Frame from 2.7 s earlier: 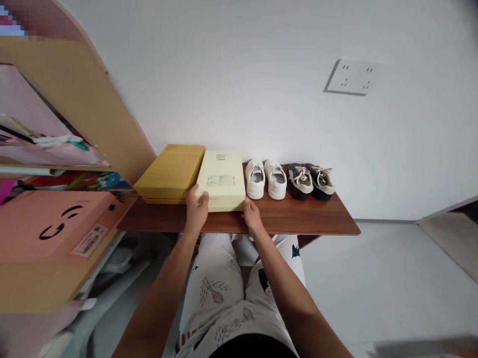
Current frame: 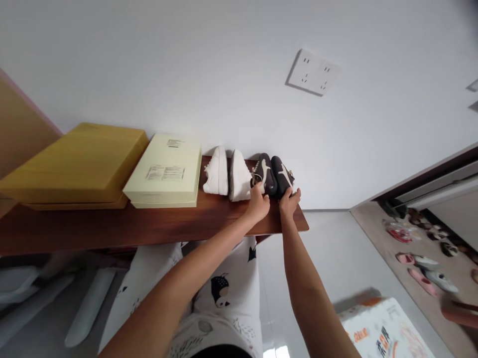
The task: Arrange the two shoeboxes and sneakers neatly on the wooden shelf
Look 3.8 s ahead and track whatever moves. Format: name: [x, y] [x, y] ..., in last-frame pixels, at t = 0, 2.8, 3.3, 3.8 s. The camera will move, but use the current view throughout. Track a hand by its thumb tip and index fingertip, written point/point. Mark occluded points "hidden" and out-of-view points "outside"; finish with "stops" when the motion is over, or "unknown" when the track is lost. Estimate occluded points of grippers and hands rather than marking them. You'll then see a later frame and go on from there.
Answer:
mustard yellow shoebox: [78, 166] [30, 164] [37, 166] [65, 163]
black sneaker with cream laces: [264, 174] [244, 179] stops
black sneaker with cream laces: [282, 176] [260, 184] stops
right hand: [292, 189]/[299, 191] [88, 193]/[111, 188] [31, 171]/[77, 168] [63, 172]/[108, 159]

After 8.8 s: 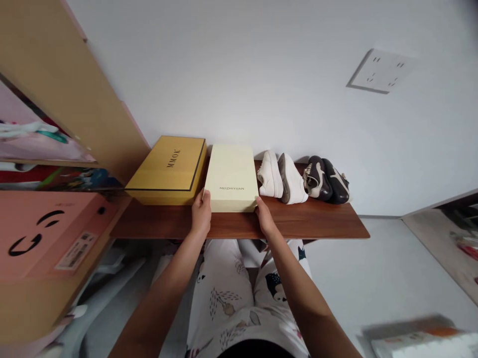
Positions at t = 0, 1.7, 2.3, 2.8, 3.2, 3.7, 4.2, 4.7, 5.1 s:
left hand: [207, 190]/[209, 188] [281, 191]/[267, 186] [287, 199]/[280, 190] [279, 195]/[279, 188] [275, 192]/[273, 185] [309, 200]/[306, 180] [323, 195]/[316, 188] [326, 197]/[325, 191] [323, 195]/[323, 189]
right hand: [257, 198]/[248, 193] [295, 197]/[297, 192] [298, 198]/[298, 190] [291, 194]/[290, 187] [288, 194]/[287, 185] [339, 188]/[343, 182] [339, 193]/[341, 190] [337, 198]/[339, 188] [333, 197]/[335, 187]

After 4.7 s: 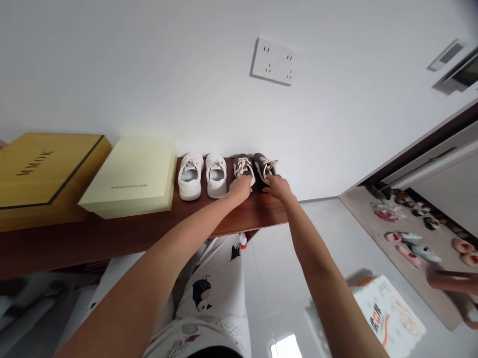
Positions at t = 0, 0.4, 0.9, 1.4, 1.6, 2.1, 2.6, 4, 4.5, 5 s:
cream shoebox: [133, 177] [133, 177] [133, 177] [133, 177] [133, 177] [133, 177] [133, 177] [122, 178] [132, 189] [132, 184]
mustard yellow shoebox: [43, 178] [43, 178] [43, 178] [43, 178] [43, 178] [39, 177] outside [31, 183] stops
left hand: [250, 191]/[251, 185] [247, 189]/[249, 183] [248, 191]/[250, 185] [245, 202]/[249, 187] [197, 258]/[199, 265] outside [5, 212]/outside [115, 216]/[85, 194] [143, 236]/[122, 212] [130, 228]/[131, 204]
right hand: [264, 191]/[266, 180] [260, 190]/[262, 180] [259, 189]/[260, 180] [257, 195]/[261, 178] [231, 251]/[229, 234] [209, 267]/[203, 257] [204, 267]/[200, 262] [158, 211]/[149, 216] unknown

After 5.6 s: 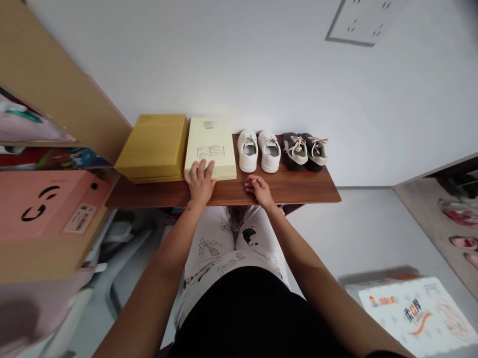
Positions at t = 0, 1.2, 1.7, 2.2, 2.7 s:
black sneaker with cream laces: [295, 151] [295, 151] [295, 151] [300, 142] hidden
left hand: [215, 180]/[213, 162] [244, 157]/[248, 161] [275, 172]/[272, 156] [304, 149]/[303, 148] unknown
right hand: [253, 177]/[251, 178] [289, 161]/[283, 167] [310, 159]/[314, 156] [331, 155]/[335, 157] [328, 159]/[333, 162]

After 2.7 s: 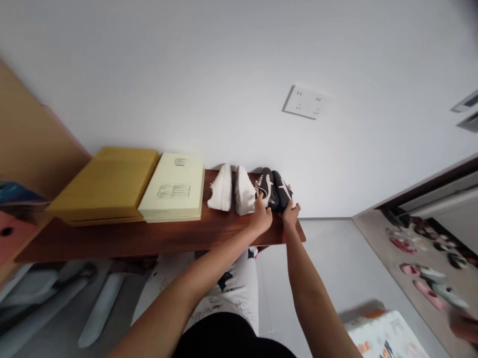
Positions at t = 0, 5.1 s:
right hand: [292, 202]/[297, 204] [115, 205]/[131, 203]

